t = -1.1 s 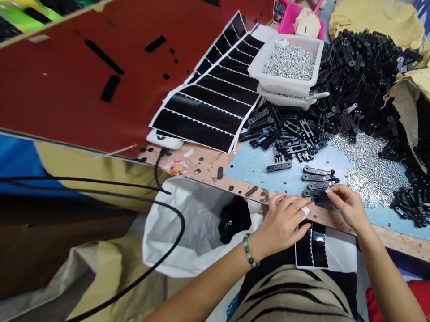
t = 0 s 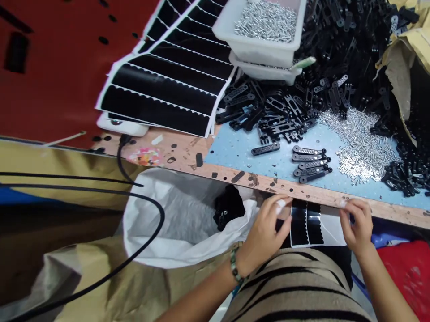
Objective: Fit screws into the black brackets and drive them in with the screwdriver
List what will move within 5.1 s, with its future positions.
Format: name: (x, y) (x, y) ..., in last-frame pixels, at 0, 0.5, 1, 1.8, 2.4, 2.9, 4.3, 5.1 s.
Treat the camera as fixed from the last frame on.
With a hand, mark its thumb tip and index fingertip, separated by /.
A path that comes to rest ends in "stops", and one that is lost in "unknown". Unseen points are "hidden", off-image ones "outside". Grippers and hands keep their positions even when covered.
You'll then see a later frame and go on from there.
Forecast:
white backing sheet with black stickers: (316, 225) (320, 235) (313, 233) hidden hidden (316, 233) stops
right hand: (339, 210)/(336, 205) (331, 215)/(335, 204) (348, 211)/(341, 218) unknown

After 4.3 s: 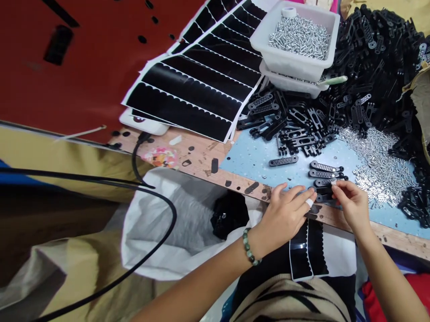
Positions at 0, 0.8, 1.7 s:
left hand: (304, 210)/(317, 197) (310, 196)/(322, 187) (316, 201)/(325, 187)
right hand: (333, 187)/(331, 187) (333, 189)/(330, 187) (330, 179)/(331, 178)

